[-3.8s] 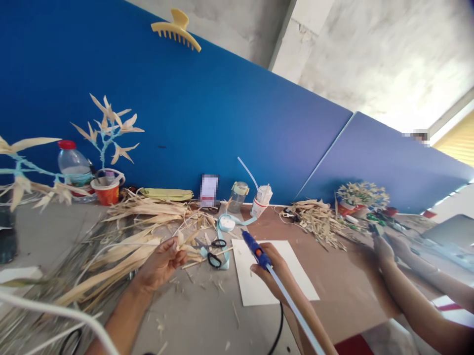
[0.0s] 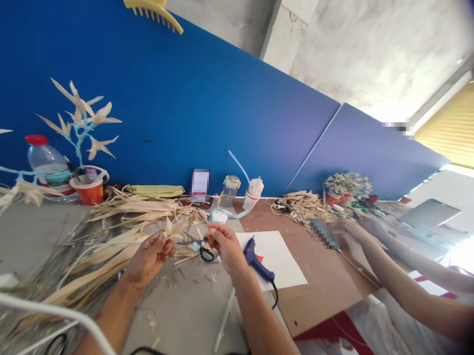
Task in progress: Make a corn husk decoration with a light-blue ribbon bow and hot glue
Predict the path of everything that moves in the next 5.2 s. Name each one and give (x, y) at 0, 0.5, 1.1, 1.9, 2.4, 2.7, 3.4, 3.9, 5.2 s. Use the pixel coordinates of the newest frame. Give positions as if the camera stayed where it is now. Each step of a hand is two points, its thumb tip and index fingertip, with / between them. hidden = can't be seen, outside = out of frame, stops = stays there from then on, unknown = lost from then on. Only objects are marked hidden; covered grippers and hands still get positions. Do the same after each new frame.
corn husk flower: (169, 233) (165, 229) (168, 224) (171, 226) (172, 228) (173, 230) (185, 238) (186, 244) (175, 240)
thin corn husk strip: hidden hidden hidden (208, 228) (196, 229) (186, 230) (194, 247) hidden hidden
black-handled scissors: (203, 248) (203, 248) (205, 249) (204, 262) stops
left hand: (167, 235)/(162, 248) (163, 230)/(168, 235) (166, 230)/(171, 238) (167, 231)/(172, 238) (170, 232)/(166, 243) (171, 234)/(166, 244) (177, 237)/(178, 242) (179, 242)/(179, 246) (173, 242)/(171, 244)
right hand: (210, 230)/(209, 226) (205, 238)/(198, 238) (215, 247)/(212, 247) (229, 234)/(222, 235) (205, 235)/(197, 236) (196, 237)/(184, 231) (188, 230)/(190, 251) (183, 232)/(185, 247) (180, 242)/(179, 244)

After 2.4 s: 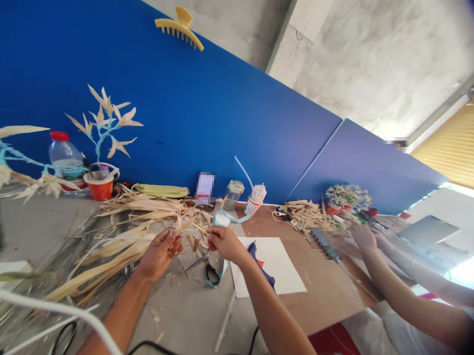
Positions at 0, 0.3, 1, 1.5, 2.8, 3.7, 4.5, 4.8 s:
corn husk flower: (180, 226) (181, 228) (191, 237) (192, 243) (182, 238) (181, 240) (180, 238) (182, 236)
thin corn husk strip: (201, 230) (191, 230) (199, 247) hidden hidden hidden hidden (202, 266)
left hand: (178, 230)/(174, 240) (179, 232)/(173, 241) (184, 236)/(183, 240) (186, 241)/(184, 245) (180, 240)/(178, 242) (182, 242)/(181, 241) (180, 240)/(180, 242) (178, 237)/(170, 251)
right hand: (209, 236)/(202, 237) (201, 237)/(189, 231) (194, 229)/(195, 249) (190, 231)/(191, 246) (187, 241)/(187, 242) (184, 243)/(186, 246) (181, 246)/(186, 238) (205, 230)/(197, 229)

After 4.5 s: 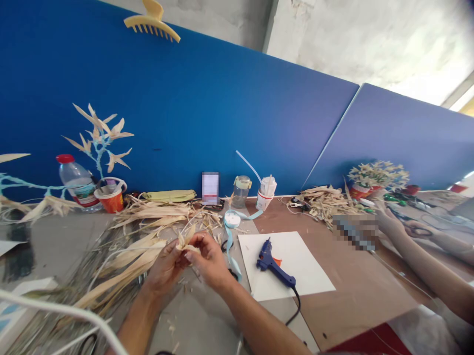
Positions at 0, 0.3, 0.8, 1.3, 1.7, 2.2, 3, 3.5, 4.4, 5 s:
corn husk flower: (185, 245) (186, 243) (186, 234) (187, 241) (190, 237) (197, 233) (183, 228) (178, 226) (190, 231) (193, 236)
thin corn husk strip: hidden (211, 272) (212, 266) (208, 266) (201, 260) (207, 266) (212, 261) (210, 262) (207, 257) (209, 261)
left hand: (185, 247)/(186, 248) (182, 245)/(178, 259) (187, 244)/(183, 243) (190, 240)/(186, 240) (194, 242)/(192, 238) (194, 242)/(195, 239) (185, 236)/(182, 236) (181, 234)/(179, 234) (192, 239)/(191, 238) (201, 244)/(199, 244)
right hand: (187, 254)/(191, 244) (208, 236)/(201, 234) (225, 218)/(211, 224) (197, 244)/(195, 240) (194, 246)/(195, 238) (196, 243)/(198, 242) (226, 218)/(224, 214) (217, 229)/(218, 231) (203, 239)/(206, 243) (199, 244)/(200, 245)

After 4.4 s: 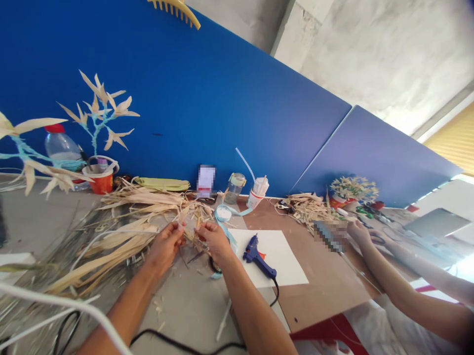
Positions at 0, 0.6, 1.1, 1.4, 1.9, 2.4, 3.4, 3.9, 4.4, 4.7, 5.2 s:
corn husk flower: (184, 219) (187, 224) (189, 226) (189, 227) (186, 224) (190, 225) (193, 224) (189, 225) (188, 226) (175, 219) (181, 224)
thin corn husk strip: (199, 245) (200, 249) (204, 249) (206, 249) (211, 249) (210, 247) (207, 245) (212, 251) (216, 259) (212, 252) hidden
left hand: (187, 226)/(184, 226) (194, 232)/(191, 232) (195, 236)/(193, 238) (197, 236)/(195, 237) (194, 232)/(187, 234) (196, 235)/(192, 236) (196, 234)/(194, 231) (198, 235)/(195, 237) (199, 238)/(197, 241) (183, 227)/(181, 233) (189, 230)/(186, 235)
right hand: (196, 228)/(198, 232) (191, 232)/(192, 233) (194, 236)/(194, 240) (195, 237)/(193, 242) (220, 226)/(214, 223) (195, 233)/(194, 235) (203, 228)/(206, 230) (198, 232)/(206, 220) (201, 240)/(202, 224) (230, 214)/(230, 214) (197, 229)/(197, 233)

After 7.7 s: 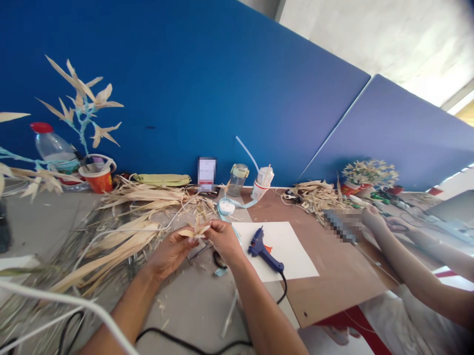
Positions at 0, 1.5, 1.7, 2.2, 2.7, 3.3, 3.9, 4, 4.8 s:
right hand: (201, 229)/(201, 235) (221, 217)/(221, 213) (215, 220)/(211, 219) (205, 222)/(205, 228) (203, 227)/(206, 231) (201, 223)/(200, 230) (197, 228)/(198, 232) (198, 227)/(198, 232) (197, 225)/(203, 233)

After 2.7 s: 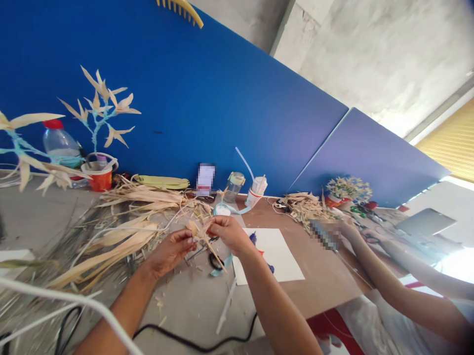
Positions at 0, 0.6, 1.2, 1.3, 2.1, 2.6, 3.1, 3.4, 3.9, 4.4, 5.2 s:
blue hot glue gun: (255, 244) (255, 244) (255, 244) (255, 244) (255, 244) (255, 244) (248, 250) (252, 252) (257, 246) (253, 212) (234, 218)
corn husk flower: (197, 232) (199, 232) (198, 231) (198, 231) (198, 230) (199, 230) (196, 229) (194, 226) (192, 227) (186, 229) (200, 232)
left hand: (196, 240)/(197, 233) (194, 241)/(198, 231) (194, 239)/(194, 233) (195, 239)/(194, 232) (194, 235)/(193, 231) (194, 235)/(194, 232) (194, 232)/(193, 229) (192, 232)/(191, 228) (189, 231)/(187, 230) (183, 232)/(180, 233) (195, 237)/(196, 236)
right hand: (205, 227)/(207, 232) (203, 224)/(202, 231) (200, 228)/(200, 232) (201, 227)/(201, 232) (200, 226)/(204, 233) (202, 224)/(205, 234) (250, 245)/(247, 240) (258, 268)/(261, 250) (266, 260)/(262, 243) (254, 220)/(235, 223) (212, 231)/(214, 222)

